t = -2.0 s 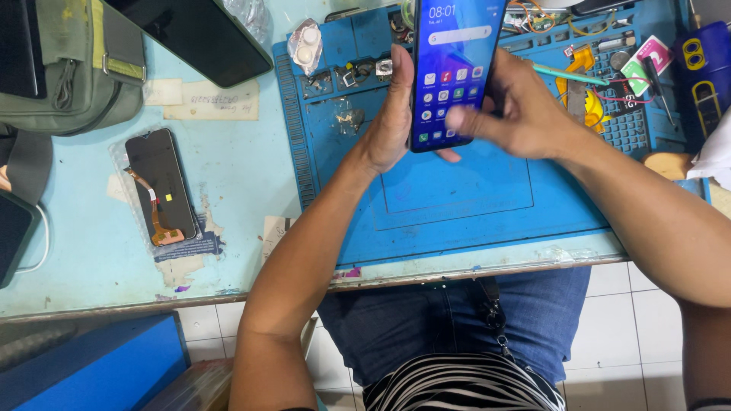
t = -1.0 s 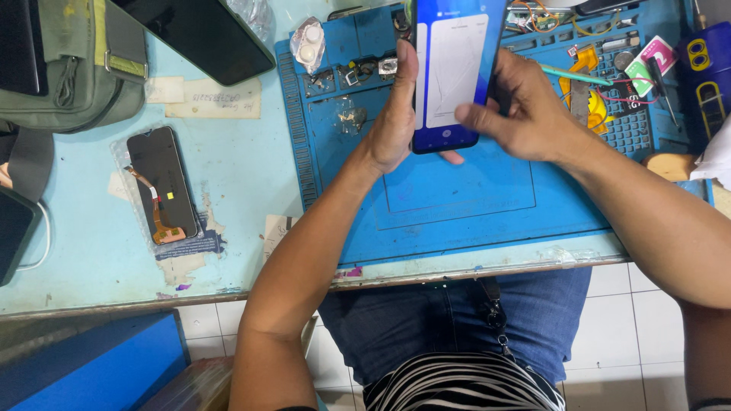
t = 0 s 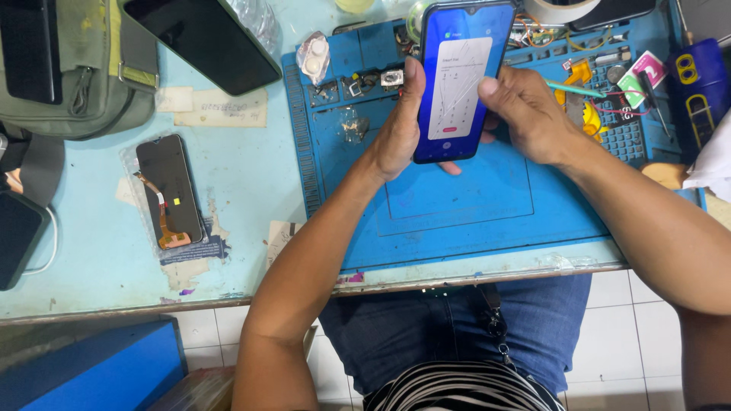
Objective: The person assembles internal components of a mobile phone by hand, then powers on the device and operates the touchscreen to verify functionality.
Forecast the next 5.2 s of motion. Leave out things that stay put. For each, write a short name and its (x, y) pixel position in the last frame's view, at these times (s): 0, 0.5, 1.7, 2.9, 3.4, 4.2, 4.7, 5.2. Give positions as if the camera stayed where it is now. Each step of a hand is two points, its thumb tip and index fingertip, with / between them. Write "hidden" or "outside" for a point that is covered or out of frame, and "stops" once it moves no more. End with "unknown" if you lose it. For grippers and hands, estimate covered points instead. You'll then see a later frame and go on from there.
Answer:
blue smartphone: (461, 83) (458, 82) (472, 102) (473, 114) (447, 121) (464, 92) (489, 92) (483, 94)
left hand: (401, 70)/(484, 73) (402, 67)/(484, 92) (465, 118)/(465, 28) (488, 139)/(478, 56) (448, 89)/(451, 54) (441, 89)/(421, 54) (464, 102)/(459, 74) (464, 102)/(457, 83)
right hand: (487, 83)/(469, 106) (499, 72)/(475, 118) (471, 127)/outside (524, 44)/(492, 36) (495, 73)/(487, 46) (476, 97)/(491, 79) (478, 102)/(486, 77) (477, 104)/(486, 94)

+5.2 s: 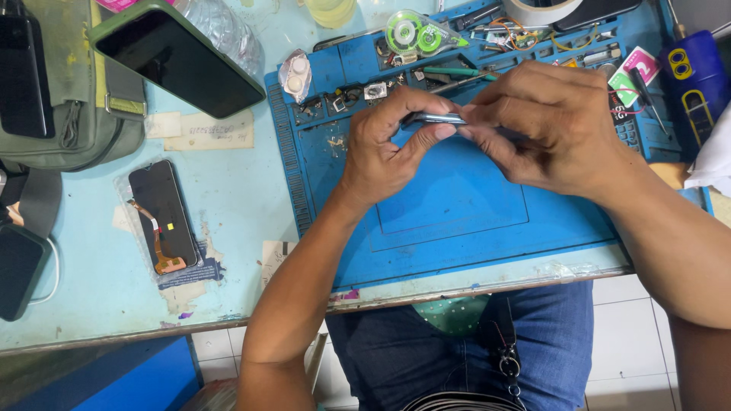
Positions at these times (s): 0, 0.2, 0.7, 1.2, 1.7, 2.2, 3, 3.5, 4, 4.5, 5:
blue smartphone: (471, 120) (472, 119) (482, 121) (469, 125) (475, 122) (471, 222) (481, 244) (480, 238) (476, 243) (488, 242) (475, 223)
left hand: (452, 127)/(444, 109) (451, 127)/(444, 110) (436, 118)/(430, 95) (444, 121)/(439, 109) (439, 129)/(432, 107) (445, 223)/(440, 206) (441, 237)/(438, 223) (435, 237)/(430, 220) (447, 240)/(444, 230) (444, 240)/(438, 228) (426, 222)/(419, 206)
right hand: (465, 131)/(473, 122) (473, 130)/(474, 119) (474, 122)/(481, 88) (455, 115)/(455, 103) (456, 118)/(464, 95) (479, 226)/(484, 212) (452, 244)/(461, 242) (495, 242)/(504, 224) (482, 251)/(483, 238) (512, 246)/(526, 236) (540, 222)/(549, 208)

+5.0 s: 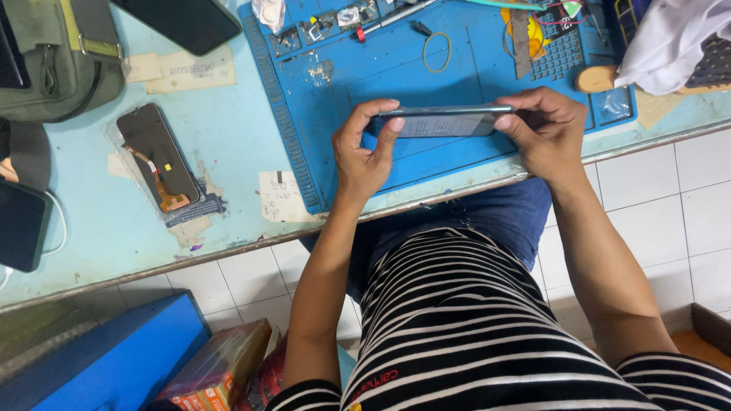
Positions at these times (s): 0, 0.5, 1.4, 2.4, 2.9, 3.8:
blue smartphone: (442, 121) (440, 117) (443, 117) (443, 129) (447, 131) (419, 85)
left hand: (400, 119)/(393, 106) (392, 114)/(392, 95) (393, 111)/(394, 91) (443, 164)/(418, 93) (430, 155)/(419, 95) (392, 58)/(385, 33)
right hand: (496, 117)/(503, 104) (484, 132)/(502, 91) (505, 113)/(506, 93) (488, 114)/(488, 81) (489, 120)/(487, 80) (453, 142)/(450, 109)

